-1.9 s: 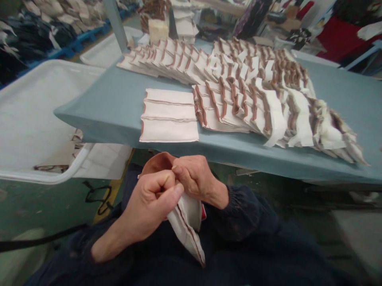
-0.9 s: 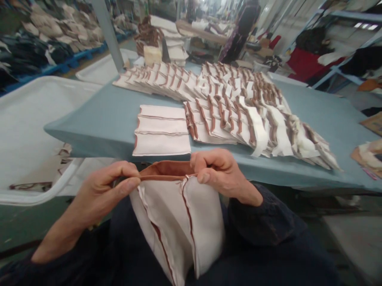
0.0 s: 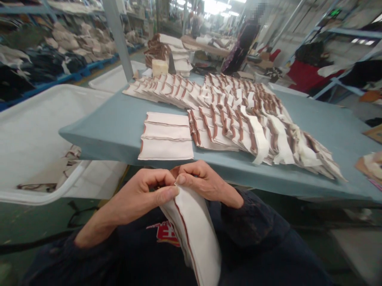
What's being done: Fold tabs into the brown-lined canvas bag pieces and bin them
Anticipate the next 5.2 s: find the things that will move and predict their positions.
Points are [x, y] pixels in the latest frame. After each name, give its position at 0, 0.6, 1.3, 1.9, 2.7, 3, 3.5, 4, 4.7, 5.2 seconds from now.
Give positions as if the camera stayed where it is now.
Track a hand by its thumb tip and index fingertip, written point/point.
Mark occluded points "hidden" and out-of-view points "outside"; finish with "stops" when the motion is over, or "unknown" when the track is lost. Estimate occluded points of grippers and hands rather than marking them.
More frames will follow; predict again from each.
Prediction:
brown-lined canvas bag piece: [192, 226] [189, 228] [185, 231] [182, 234] [182, 235] [181, 234] [181, 236] [181, 235] [179, 239] [179, 226]
left hand: [178, 190]/[167, 201] [172, 191]/[170, 203] [166, 190]/[164, 207] [163, 192]/[162, 210] [172, 194]/[160, 209] [171, 193]/[162, 210] [163, 201]/[160, 213] [165, 199]/[162, 211] [168, 205]/[158, 217] [165, 202]/[156, 213]
right hand: [170, 179]/[191, 186] [171, 180]/[180, 189] [164, 199]/[171, 195] [159, 207]/[173, 203] [161, 200]/[180, 201] [162, 203]/[180, 204] [170, 198]/[182, 203] [164, 200]/[179, 202] [159, 197]/[180, 203] [149, 190]/[163, 192]

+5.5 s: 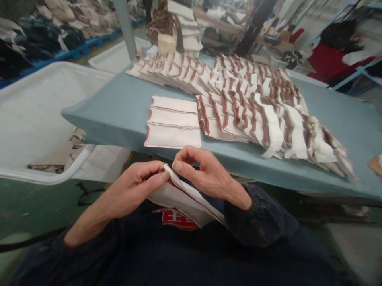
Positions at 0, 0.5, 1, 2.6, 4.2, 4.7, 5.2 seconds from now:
brown-lined canvas bag piece: [185, 200] [166, 175] [170, 185] [169, 174] hidden [188, 133] [184, 174]
white fabric strip: [218, 79] [218, 79] [218, 79] [218, 79] [216, 75] [208, 48] [193, 139]
left hand: [173, 175]/[165, 188] [171, 168]/[167, 183] [170, 167]/[169, 180] unknown
right hand: [164, 165]/[175, 169] [174, 171]/[178, 172] [183, 175]/[179, 177] [151, 179]/[183, 175] [212, 73]/[215, 71] [214, 42]/[215, 48] [217, 110]/[210, 125]

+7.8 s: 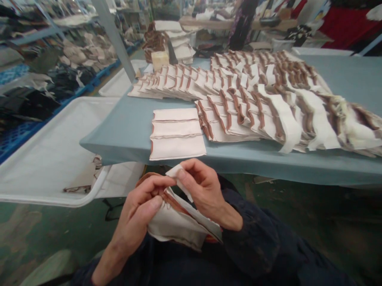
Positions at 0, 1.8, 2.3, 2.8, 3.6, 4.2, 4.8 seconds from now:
brown-lined canvas bag piece: hidden [162, 217] [163, 222] [160, 227] [156, 215] [152, 209] [159, 209]
white fabric strip: [178, 176] [172, 200] [173, 202] [169, 206] [163, 210] [166, 227] [171, 214]
right hand: [174, 169]/[173, 176] [167, 189]/[173, 196] [167, 191]/[170, 197] [163, 196]/[169, 202] [157, 204]/[163, 209] [154, 206]/[168, 217] [160, 186]/[168, 203]

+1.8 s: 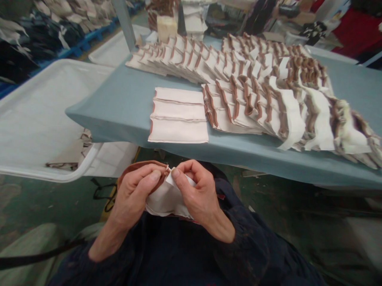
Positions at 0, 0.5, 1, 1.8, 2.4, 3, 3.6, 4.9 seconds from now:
brown-lined canvas bag piece: [162, 197] [163, 202] [159, 207] [156, 194] [152, 189] [159, 189] [191, 216] [188, 205]
white fabric strip: [173, 181] [173, 184] [169, 188] [164, 190] [167, 207] [171, 195] [191, 213] [193, 214]
right hand: [170, 170]/[173, 177] [169, 172]/[170, 179] [164, 177]/[169, 183] [158, 184]/[163, 189] [156, 185]/[168, 197] [162, 166]/[168, 185] [164, 219]/[165, 175] [181, 200]/[183, 200]

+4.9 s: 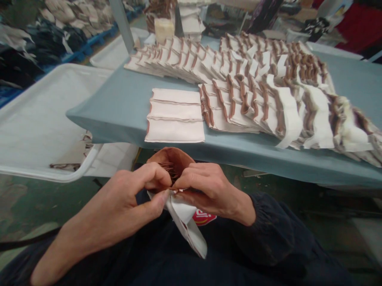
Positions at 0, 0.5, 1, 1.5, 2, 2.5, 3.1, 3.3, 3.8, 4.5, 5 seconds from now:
brown-lined canvas bag piece: [178, 203] [175, 202] [177, 204] [179, 206] [178, 209] [176, 208] stops
white fabric strip: [183, 211] [182, 214] [183, 218] [184, 217] [177, 214] [174, 215] [177, 209] [178, 207] [175, 209] [174, 216] [175, 215]
left hand: [164, 190]/[166, 196] [163, 198]/[172, 205] [168, 196]/[165, 209] [168, 196]/[177, 200] [166, 188]/[172, 197] [164, 191]/[169, 198] [164, 186]/[175, 196] [167, 190]/[177, 199] [165, 189]/[168, 197] [164, 192]/[165, 208] [170, 194]/[161, 208]
right hand: [171, 198]/[173, 198] [171, 202]/[173, 202] [173, 205]/[177, 207] [173, 204]/[179, 203] [164, 201]/[185, 196] [162, 203]/[183, 197] [173, 181]/[189, 199] [174, 182]/[189, 198] [175, 190]/[181, 201] [176, 195]/[180, 204] [173, 194]/[177, 202]

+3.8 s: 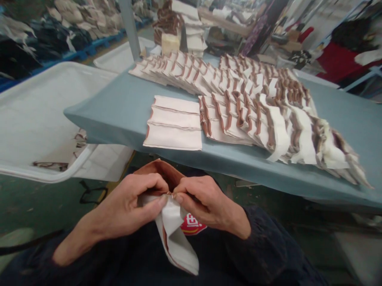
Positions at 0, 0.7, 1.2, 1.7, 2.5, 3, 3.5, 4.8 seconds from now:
white fabric strip: [172, 216] [170, 223] [172, 222] [175, 220] [178, 221] [175, 219] [177, 222] [177, 227]
left hand: [163, 195]/[165, 204] [163, 198]/[162, 214] [167, 201]/[157, 214] [166, 199]/[162, 211] [171, 201]/[166, 213] [169, 198]/[169, 210] [175, 202]/[159, 215] [175, 203]/[160, 219]
right hand: [173, 197]/[177, 208] [173, 201]/[177, 211] [170, 200]/[174, 208] [174, 202]/[176, 206] [175, 205]/[180, 208] [184, 203]/[180, 207] [174, 200]/[176, 207] [174, 206]/[180, 212]

